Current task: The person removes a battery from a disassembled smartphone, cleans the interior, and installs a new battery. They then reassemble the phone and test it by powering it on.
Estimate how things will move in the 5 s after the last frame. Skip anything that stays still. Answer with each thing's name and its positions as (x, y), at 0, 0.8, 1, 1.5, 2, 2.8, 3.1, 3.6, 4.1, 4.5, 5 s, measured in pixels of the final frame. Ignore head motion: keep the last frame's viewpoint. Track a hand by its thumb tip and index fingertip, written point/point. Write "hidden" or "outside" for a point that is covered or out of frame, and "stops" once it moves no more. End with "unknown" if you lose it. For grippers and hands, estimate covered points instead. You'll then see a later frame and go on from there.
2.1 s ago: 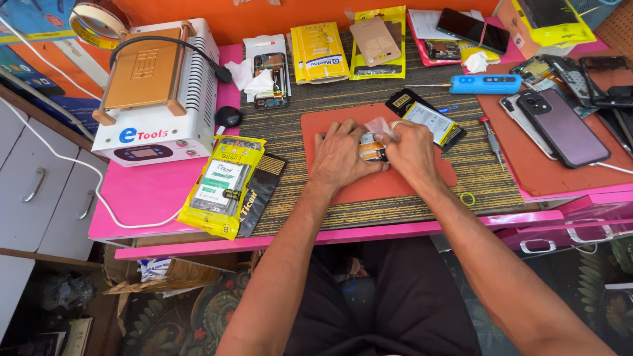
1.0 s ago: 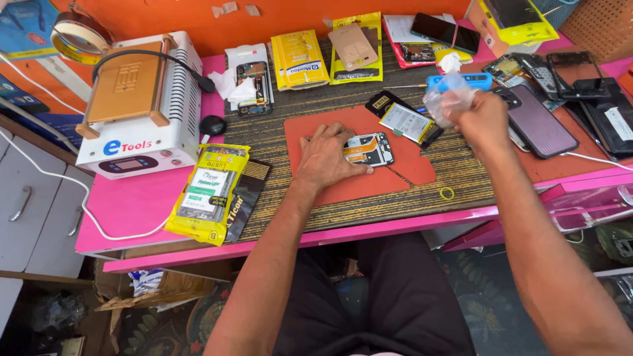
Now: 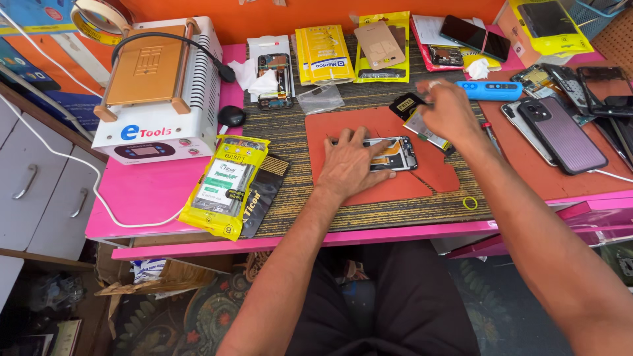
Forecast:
black realme smartphone with open back: (377, 155) (378, 142) (378, 142) (378, 142) (378, 142) (378, 142) (378, 142) (372, 165) (377, 167) (373, 164) (362, 164)
white phone battery with yellow edges: (427, 129) (427, 122) (426, 123) (424, 125) (422, 148) (426, 157) (432, 148) (369, 152) (380, 134) (389, 151) (381, 166)
crumpled clear plastic battery film: (320, 99) (325, 94) (326, 94) outside hidden hidden (290, 9) stops
yellow Meetoo packet: (325, 53) (325, 53) (327, 50) (338, 52) stops
left hand: (393, 181)/(388, 144) (310, 98)/(296, 73) (311, 98)/(308, 80) (298, 19)/(282, 17) (284, 32)/(270, 25) (262, 34)/(253, 33) (297, 76)/(283, 66) (350, 192)/(330, 134) (355, 187)/(337, 134) stops
right hand: (423, 109)/(420, 88) (423, 134)/(436, 112) (424, 134)/(438, 114) (424, 136)/(437, 114) (421, 161)/(434, 137) (423, 171)/(438, 144) (424, 162)/(438, 129) (373, 147)/(369, 134) (386, 137)/(379, 116) (393, 134)/(400, 126) (395, 162)/(405, 150)

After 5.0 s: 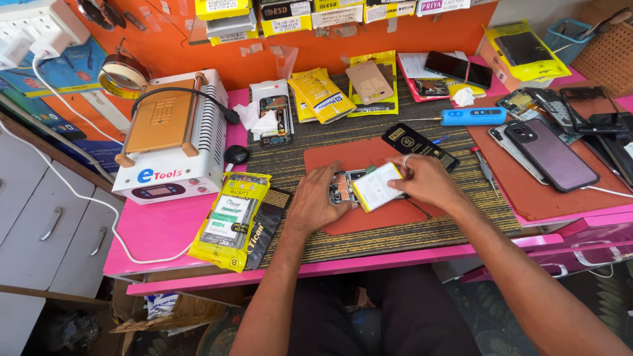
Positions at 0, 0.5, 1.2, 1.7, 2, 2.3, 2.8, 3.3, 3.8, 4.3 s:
white phone battery with yellow edges: (379, 187) (373, 183) (374, 182) (377, 178) (388, 163) (376, 173) (373, 175) (373, 176) (371, 177) (366, 176)
left hand: (354, 208)/(337, 161) (354, 207)/(337, 160) (355, 205)/(340, 163) (354, 204)/(339, 163) (353, 201)/(336, 161) (354, 204)/(336, 161) (354, 203)/(335, 161) (353, 202)/(342, 172) (353, 200)/(350, 177) (353, 198)/(344, 171)
right hand: (392, 183)/(401, 171) (385, 185)/(389, 163) (379, 189)/(384, 159) (388, 158)/(384, 153) (407, 152)/(400, 148) (385, 153)/(382, 147) (378, 157)/(376, 152) (379, 163)/(377, 158) (384, 165)/(374, 159) (381, 174)/(365, 165)

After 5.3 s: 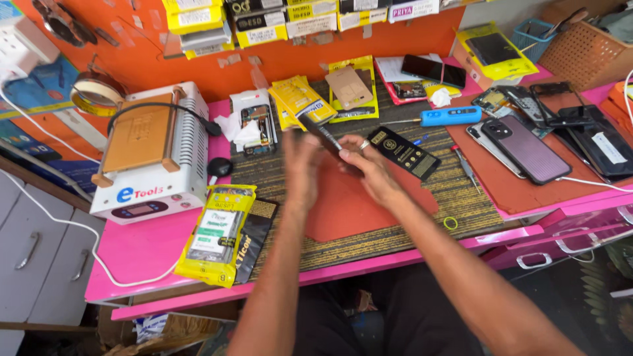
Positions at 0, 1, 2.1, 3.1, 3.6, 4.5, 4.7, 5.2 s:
black realme smartphone with open back: (330, 143) (341, 162) stops
left hand: (311, 142)/(294, 126) (359, 174)/(343, 140) (361, 178)/(334, 136) (361, 177)/(336, 136) (359, 177)/(332, 136) (360, 177)/(337, 139) stops
right hand: (343, 156)/(338, 145) (359, 162)/(355, 158) stops

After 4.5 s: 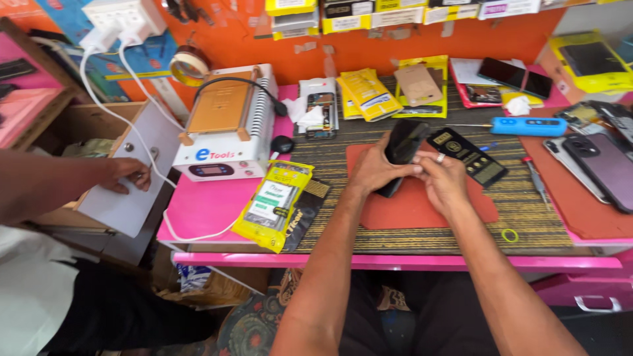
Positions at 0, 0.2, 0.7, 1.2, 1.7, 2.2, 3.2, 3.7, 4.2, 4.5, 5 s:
left hand: (419, 172)/(399, 131) (418, 172)/(398, 132) (419, 174)/(400, 134) (419, 173)/(397, 131) (419, 173)/(398, 132) (411, 167)/(395, 134) (388, 152)/(395, 148) (388, 153)/(394, 148) (387, 153)/(392, 148) (388, 153)/(393, 149) (386, 151)/(393, 143)
right hand: (420, 158)/(414, 154) (418, 158)/(412, 154) (418, 159)/(412, 154) (419, 157)/(412, 154) (420, 158)/(413, 154) (419, 155)/(412, 153) (429, 149)/(422, 138) (428, 150)/(421, 139) unknown

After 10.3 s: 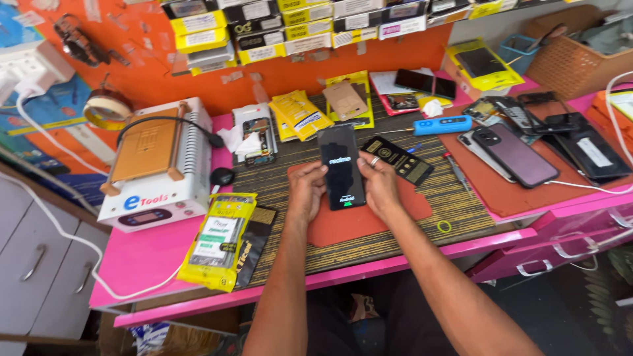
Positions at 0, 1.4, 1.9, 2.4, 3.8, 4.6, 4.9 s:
black realme smartphone with open back: (341, 167) (342, 170) (345, 183) (340, 183) (342, 185) (338, 188) (336, 183)
clear screen protective film: hidden hidden hidden (351, 159) (355, 159) (348, 154) (166, 141)
left hand: (325, 167)/(330, 163) (325, 169)/(332, 164) (331, 173)/(337, 171) (354, 169)/(339, 141) (370, 174)/(340, 135) (357, 153)/(326, 115) (184, 116)/(118, 109)
right hand: (360, 161)/(353, 152) (361, 163)/(353, 154) (358, 163)/(356, 153) (365, 157)/(360, 149) (380, 150)/(361, 150) stops

